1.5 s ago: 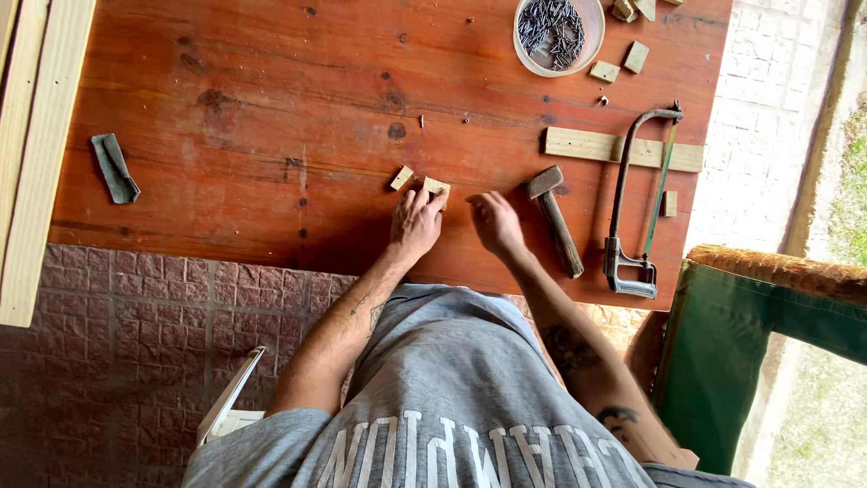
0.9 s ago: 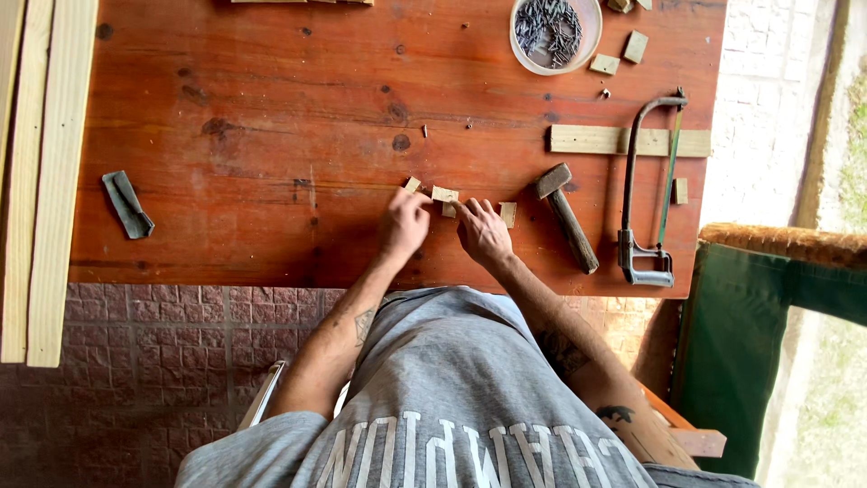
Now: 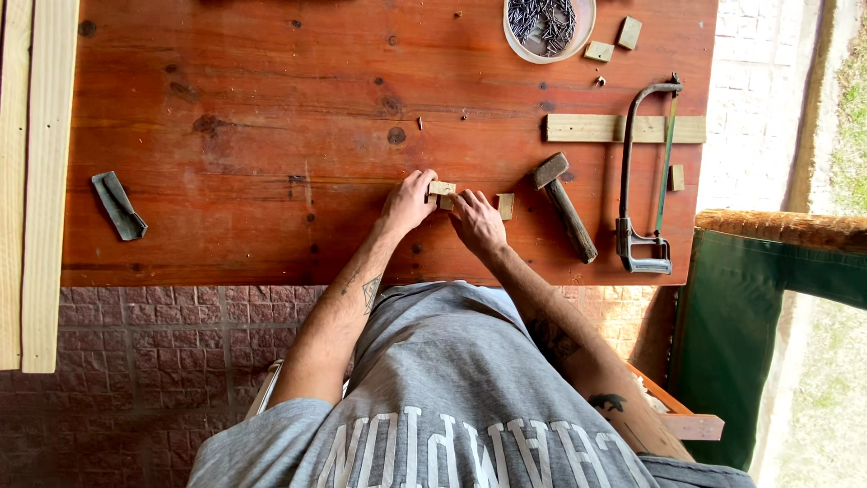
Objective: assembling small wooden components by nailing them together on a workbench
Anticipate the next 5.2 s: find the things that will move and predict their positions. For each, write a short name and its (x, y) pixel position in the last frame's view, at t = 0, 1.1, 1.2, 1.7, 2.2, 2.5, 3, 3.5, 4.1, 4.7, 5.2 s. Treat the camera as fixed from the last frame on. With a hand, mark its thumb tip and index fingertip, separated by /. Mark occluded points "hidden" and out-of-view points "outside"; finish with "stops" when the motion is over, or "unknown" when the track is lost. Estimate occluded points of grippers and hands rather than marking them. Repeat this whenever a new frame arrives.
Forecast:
left hand: (432, 206)/(436, 179) (440, 230)/(450, 197) (442, 229)/(450, 197) (444, 225)/(451, 196) (445, 222)/(453, 195) (449, 222)/(454, 193) (443, 226)/(448, 206) (436, 221)/(446, 211) (438, 226)/(452, 192) (446, 225)/(453, 193) (454, 224)/(454, 191)
right hand: (451, 216)/(449, 197) (467, 206)/(453, 195) (468, 203)/(453, 195) (467, 196)/(454, 188) (464, 193)/(454, 184) (461, 194)/(452, 182) (455, 186)/(455, 179) stops

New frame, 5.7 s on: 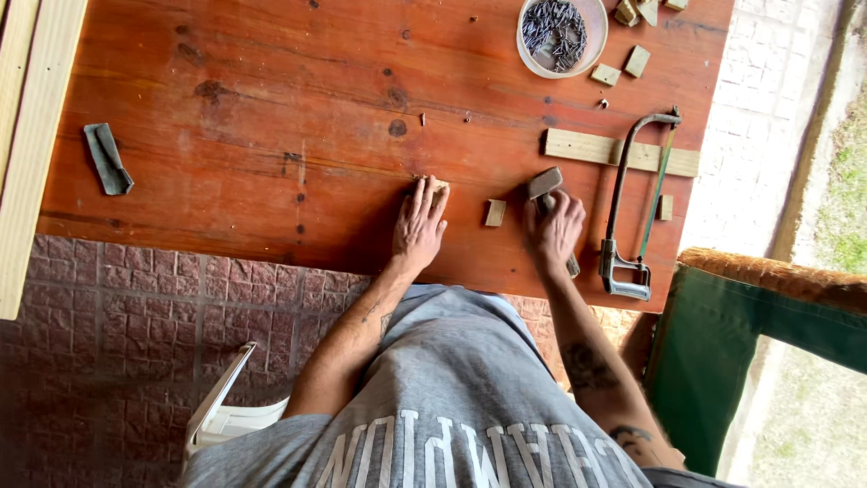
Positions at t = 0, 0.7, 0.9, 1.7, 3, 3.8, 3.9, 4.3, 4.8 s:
small sledge hammer: (553, 211) (499, 213) (479, 205) (467, 186) (470, 201) (461, 185) (466, 192) (523, 206) (561, 210)
left hand: (444, 222)/(447, 188) (445, 223)/(448, 190) (446, 222)/(449, 189) (445, 222)/(448, 188) (445, 226)/(447, 190) (444, 226)/(447, 191) (444, 226)/(448, 191) (435, 217)/(446, 195) (426, 193)/(436, 172)
right hand: (529, 204)/(554, 193) (492, 228)/(508, 235) (470, 216)/(490, 224) (463, 201)/(483, 208) (465, 216)/(486, 221) (460, 202)/(480, 205) (462, 209)/(482, 211) (513, 217)/(533, 222) (548, 219)/(572, 222)

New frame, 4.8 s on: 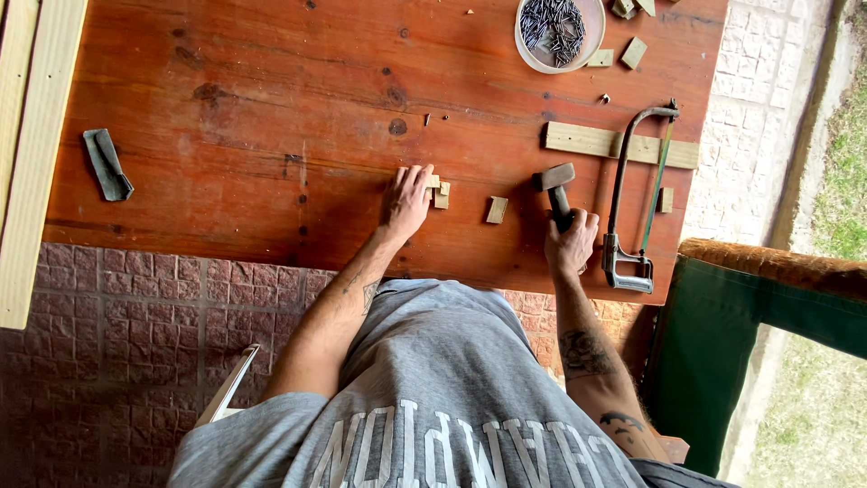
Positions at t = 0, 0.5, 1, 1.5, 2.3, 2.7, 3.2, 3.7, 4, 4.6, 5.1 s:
pale wooden block: (431, 180) (396, 175) (391, 175) (391, 175) (391, 175) (391, 175) (395, 176) (389, 182) stops
small wooden block: (442, 199) (442, 199) (442, 199) (442, 199) (428, 211) stops
small wooden block: (497, 210) (497, 210) (497, 210) (497, 210) (497, 210) hidden hidden hidden (497, 219) (463, 226) (410, 231)
tiny wooden cube: (444, 188) (444, 188) (437, 189) (461, 182) (460, 193) stops
left hand: (425, 189)/(433, 168) (387, 184)/(393, 167) (420, 215)/(426, 209) (423, 215)/(424, 212) (429, 216)/(428, 195) (432, 221)/(430, 196) (390, 184)/(399, 178) (387, 191)/(388, 178) (376, 194)/(386, 175) (411, 211)/(419, 208) (404, 226)/(408, 223)
right hand: (546, 213)/(570, 215) (504, 202)/(511, 191) (438, 199)/(439, 181) (457, 194)/(461, 180) (429, 191)/(441, 200) (468, 161)/(474, 167) (473, 194)/(474, 182) (477, 211)/(480, 190) (489, 231)/(510, 205) (453, 234)/(464, 237) (434, 227)/(438, 207)

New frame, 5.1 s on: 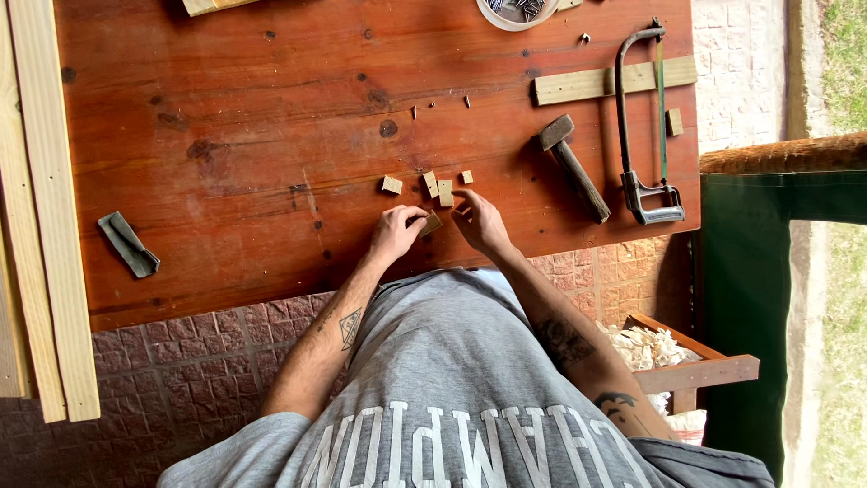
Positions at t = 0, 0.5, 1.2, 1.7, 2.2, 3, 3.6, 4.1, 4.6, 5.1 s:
narrow wooden block: (431, 183) (431, 183) (430, 187) (464, 189) stops
small wooden block: (446, 192) (452, 196) (462, 201) (468, 200) stops
left hand: (424, 220)/(427, 216) (404, 200)/(408, 196) (432, 192)/(427, 184) (461, 200)/(462, 194) (459, 191)/(459, 179) (458, 191)/(456, 180) (461, 186)/(455, 166) (459, 195)/(454, 190) (452, 187)/(453, 182) (459, 200)/(455, 185)
right hand: (454, 212)/(452, 191) (452, 210)/(448, 182) (463, 218)/(463, 187) (475, 203)/(472, 192) (476, 188)/(475, 180) (473, 184)/(474, 180) (476, 185)/(472, 179) (469, 190)/(468, 181) (468, 183)/(467, 177) (467, 183)/(466, 178)

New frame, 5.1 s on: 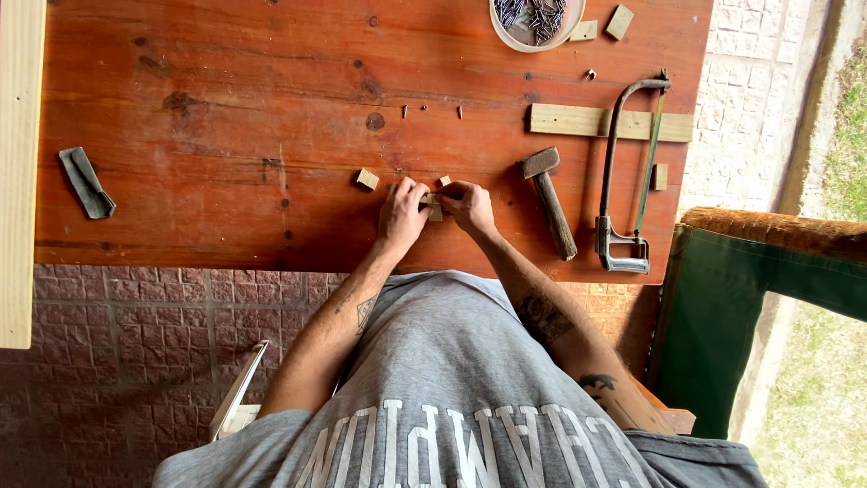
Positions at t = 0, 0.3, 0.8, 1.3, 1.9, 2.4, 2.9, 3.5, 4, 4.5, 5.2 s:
narrow wooden block: (431, 199) (433, 197) (428, 196) (428, 195) (431, 195) (435, 181) (427, 179) (429, 179) (429, 179) (434, 183) (434, 184)
small wooden block: (435, 213) (437, 212) (436, 209) (434, 207) (438, 208) (439, 194) stops
small metal nail: (459, 111) (459, 111) (459, 111) (456, 108) (463, 152) (454, 174) (437, 179) stops
left hand: (427, 210)/(426, 195) (434, 219)/(433, 210) (427, 218)/(434, 204) (426, 215)/(433, 205) (424, 216)/(434, 203) (429, 198)/(436, 194) (430, 197)/(431, 202) (433, 199)/(434, 197) (433, 201)/(437, 196) (439, 184)/(435, 178) (439, 183)/(437, 181)
right hand: (440, 195)/(439, 190) (437, 195)/(439, 190) (461, 144)/(459, 135) (458, 114)/(456, 108) (462, 159)/(466, 145) (451, 175)/(456, 166) (441, 178)/(442, 176) (435, 181)/(441, 177) (442, 177)/(441, 174) stops

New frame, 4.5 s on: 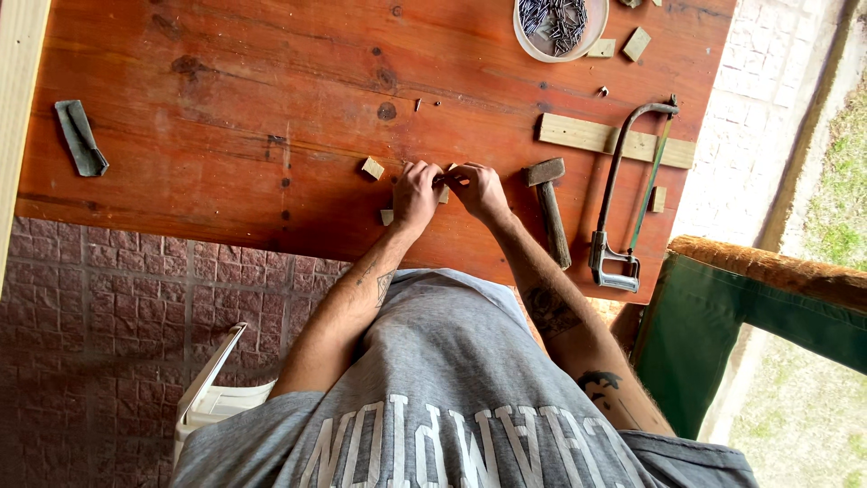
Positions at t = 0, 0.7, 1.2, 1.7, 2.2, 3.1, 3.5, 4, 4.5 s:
small sledge hammer: (550, 210) (550, 210) (549, 199) (481, 204) (468, 197) (470, 202) (469, 201) (483, 200) (495, 211)
right hand: (447, 178)/(445, 177) (448, 179)/(448, 175) (538, 216)/(562, 210) (481, 216)/(490, 228) (466, 209)/(479, 218) (467, 216)/(479, 224) (466, 215)/(477, 222) (481, 213)/(488, 227) (492, 221)/(497, 234)

